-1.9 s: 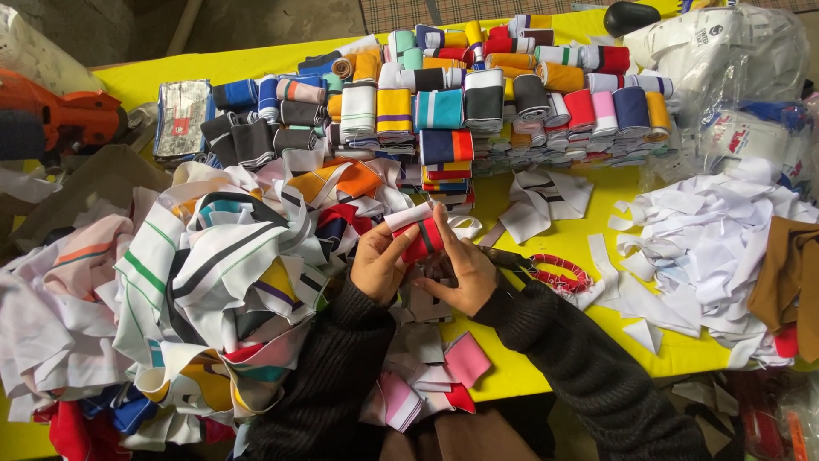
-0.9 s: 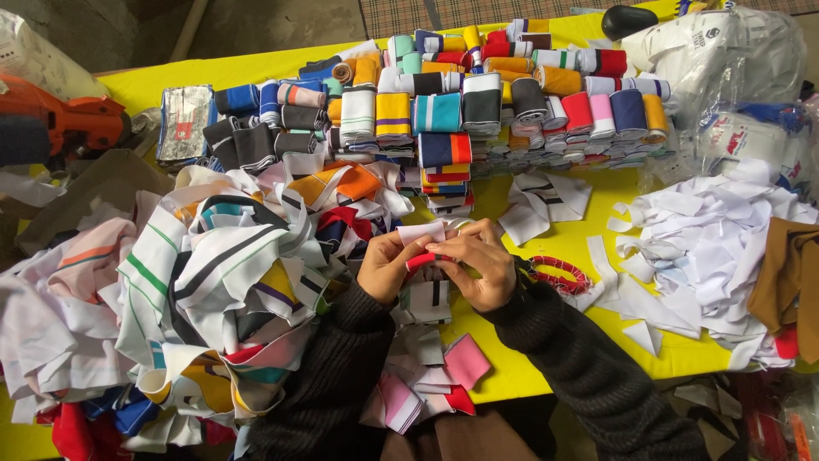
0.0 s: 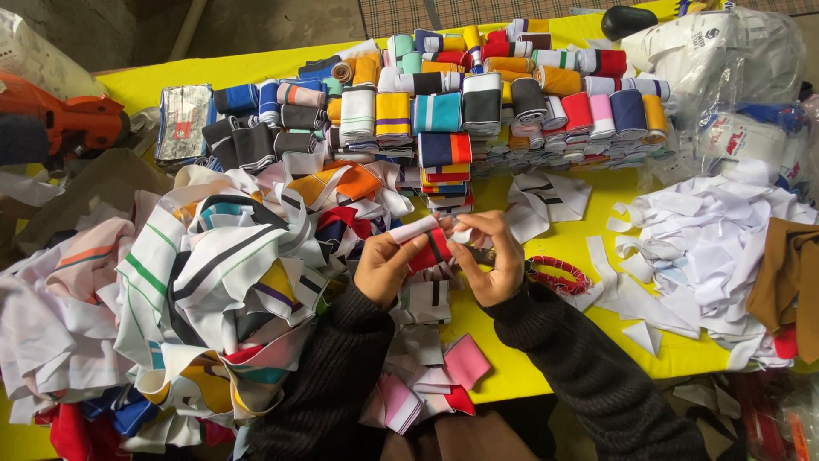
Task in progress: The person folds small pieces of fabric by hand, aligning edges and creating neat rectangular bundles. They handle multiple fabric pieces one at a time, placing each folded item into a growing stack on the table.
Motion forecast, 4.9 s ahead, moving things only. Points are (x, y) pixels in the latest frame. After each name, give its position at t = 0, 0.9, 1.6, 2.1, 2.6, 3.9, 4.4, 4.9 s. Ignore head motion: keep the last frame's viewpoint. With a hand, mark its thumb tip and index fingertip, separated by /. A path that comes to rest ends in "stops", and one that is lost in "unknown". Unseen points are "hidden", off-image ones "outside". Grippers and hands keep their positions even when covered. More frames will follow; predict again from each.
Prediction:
left hand: (433, 233)/(439, 215) (420, 228)/(431, 232) (443, 246)/(447, 223) (423, 232)/(421, 206) (421, 229)/(424, 204) (413, 238)/(431, 238) (431, 241)/(445, 230) (418, 229)/(431, 215)
right hand: (452, 241)/(461, 219) (435, 266)/(424, 254) (447, 241)/(454, 237) (414, 279)/(441, 208) (420, 273)/(448, 204) (449, 239)/(448, 231) (450, 242)/(462, 224) (433, 259)/(453, 207)

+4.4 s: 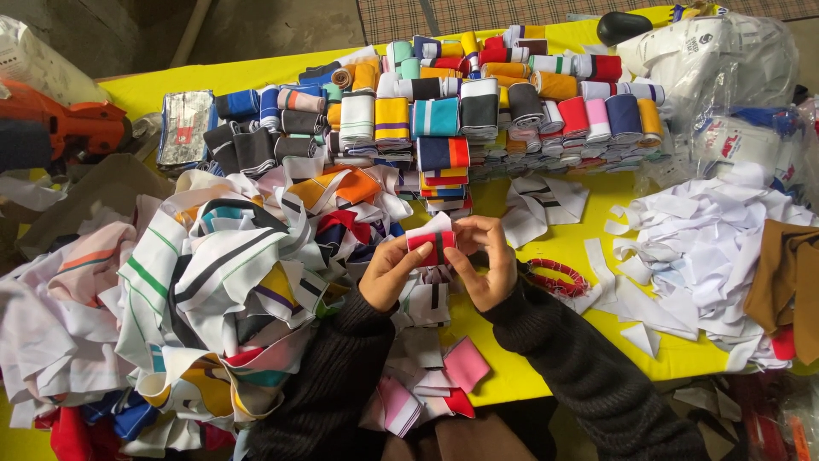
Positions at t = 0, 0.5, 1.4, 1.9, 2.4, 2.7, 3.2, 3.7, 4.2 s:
left hand: (431, 244)/(445, 233) (418, 233)/(431, 218) (419, 230)/(435, 224) (443, 259)/(440, 224) (435, 243)/(433, 234) (435, 245)/(429, 229) (429, 241)/(421, 222) (422, 236)/(425, 228) (434, 243)/(442, 229)
right hand: (450, 246)/(461, 227) (433, 263)/(452, 211) (438, 259)/(431, 248) (445, 247)/(456, 227) (451, 245)/(460, 231) (445, 247)/(456, 231) (424, 270)/(440, 226) (434, 262)/(426, 258) (447, 241)/(453, 229)

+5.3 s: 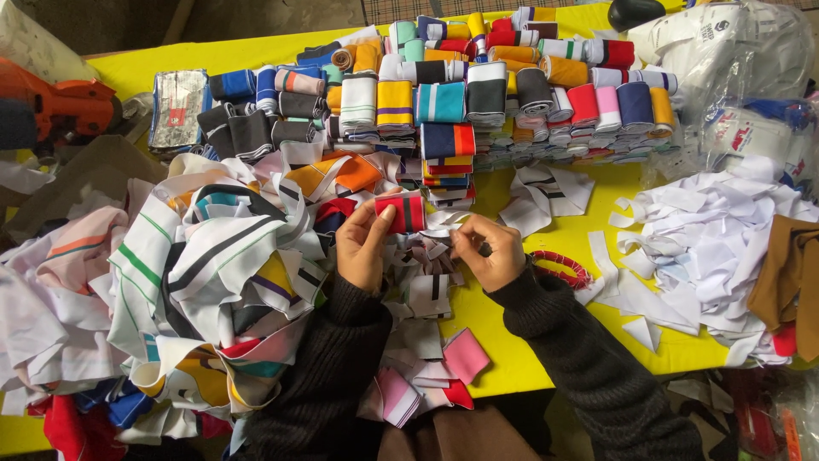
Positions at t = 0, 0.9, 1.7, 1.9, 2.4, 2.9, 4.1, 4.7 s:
red fabric bundle with grey stripe: (401, 213) (439, 255) (436, 249) (430, 247) (533, 141) (530, 87) stops
left hand: (389, 209)/(394, 192) (433, 245)/(443, 237) (442, 240)/(439, 221) (433, 234)/(430, 213) (421, 218)/(423, 196) (420, 216)/(425, 201) (394, 209)/(403, 195) (393, 211)/(404, 199)
right hand: (450, 233)/(456, 248) (460, 230)/(449, 202) (443, 243)/(445, 232) (445, 248)/(449, 239) (550, 153)/(548, 142) (544, 95)/(535, 88) (431, 304)/(439, 284) (388, 322)/(391, 307)

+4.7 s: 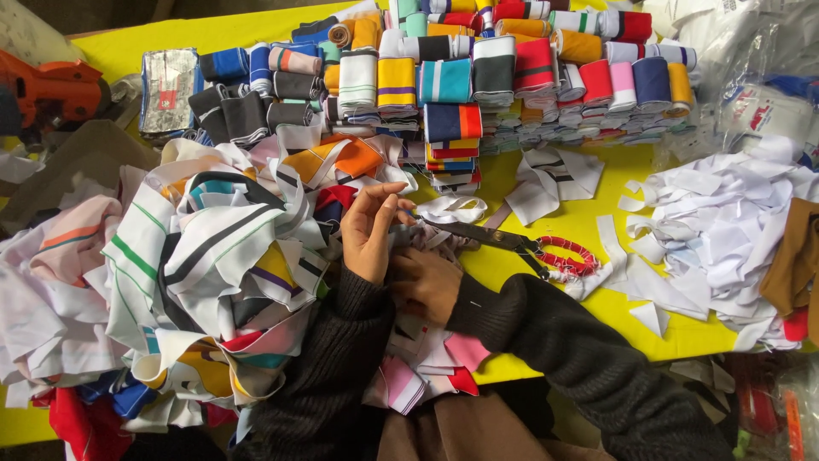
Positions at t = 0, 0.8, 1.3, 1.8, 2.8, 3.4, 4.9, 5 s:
white fabric piece with a single stripe: hidden hidden hidden hidden (461, 258) (508, 233) (462, 250) (451, 252)
bunch of white striped fabric scraps: (412, 282) (452, 250) (447, 269) (457, 264) (436, 267) stops
left hand: (391, 197)/(402, 184) (453, 237)/(449, 223) (436, 225)/(436, 227) (455, 298)/(443, 287) (451, 252)/(446, 251) (440, 242)/(443, 193) (434, 224)/(462, 280) (427, 222)/(443, 247)
right hand: (388, 309)/(390, 294) (498, 198)/(493, 218) (468, 276)/(476, 262) (476, 210)/(486, 206) (463, 238)/(451, 212) (497, 215)/(486, 208) (447, 240)/(441, 224) (437, 249)/(428, 234)

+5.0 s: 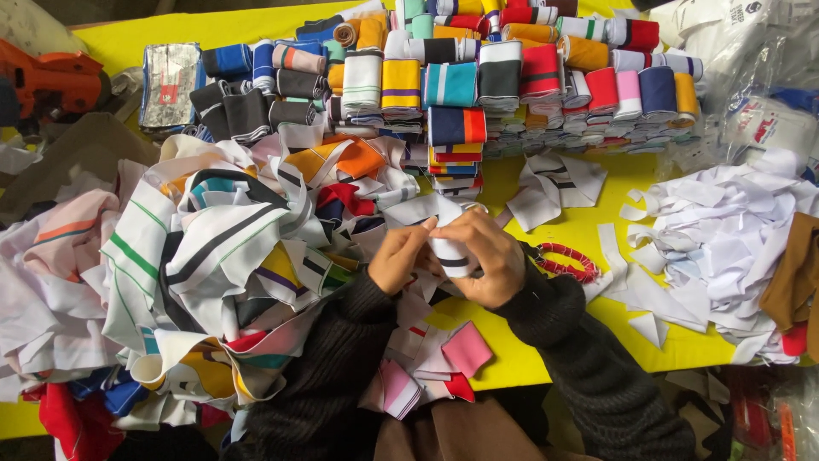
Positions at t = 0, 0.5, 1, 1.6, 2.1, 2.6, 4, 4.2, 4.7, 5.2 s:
white fabric piece with a single stripe: (454, 254) (433, 219) (441, 234) (429, 224) (430, 232) (438, 223) (433, 209) (431, 208) (432, 218) (441, 215)
left hand: (431, 223)/(445, 248) (413, 213)/(432, 208) (435, 228)/(447, 235) (416, 205)/(432, 215) (421, 208)/(435, 219) (418, 216)/(433, 213) (435, 229)/(431, 192) (429, 226)/(427, 192) (420, 215)/(433, 196) (440, 234)/(445, 209)
right hand: (440, 250)/(432, 235) (447, 233)/(463, 216) (461, 219)/(465, 232) (466, 214)/(463, 201) (445, 239)/(429, 240) (444, 238)/(441, 234) (435, 255)/(439, 232) (438, 254)/(437, 228) (443, 247)/(437, 244) (447, 231)/(450, 225)

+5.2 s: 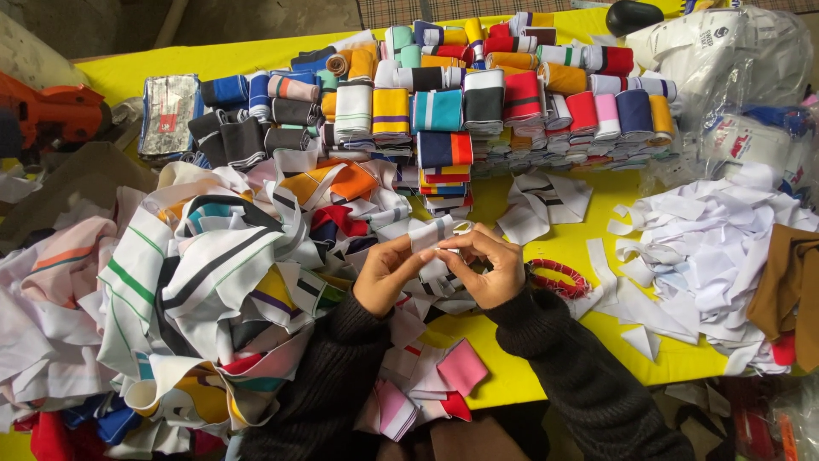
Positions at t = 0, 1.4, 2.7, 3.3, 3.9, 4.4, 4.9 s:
white fabric piece with a single stripe: (431, 237) (427, 236) (416, 237) (418, 241) (415, 238) stops
left hand: (431, 255)/(435, 230) (422, 244)/(430, 231) (413, 240)/(433, 237) (420, 232)/(431, 219) (418, 233)/(428, 220) (416, 234)/(427, 244) (409, 230)/(435, 235)
right hand: (438, 252)/(440, 247) (445, 243)/(451, 234) (437, 249)/(435, 244) (439, 252)/(445, 240) (429, 267)/(425, 243) (438, 259)/(428, 254) (435, 254)/(433, 248)

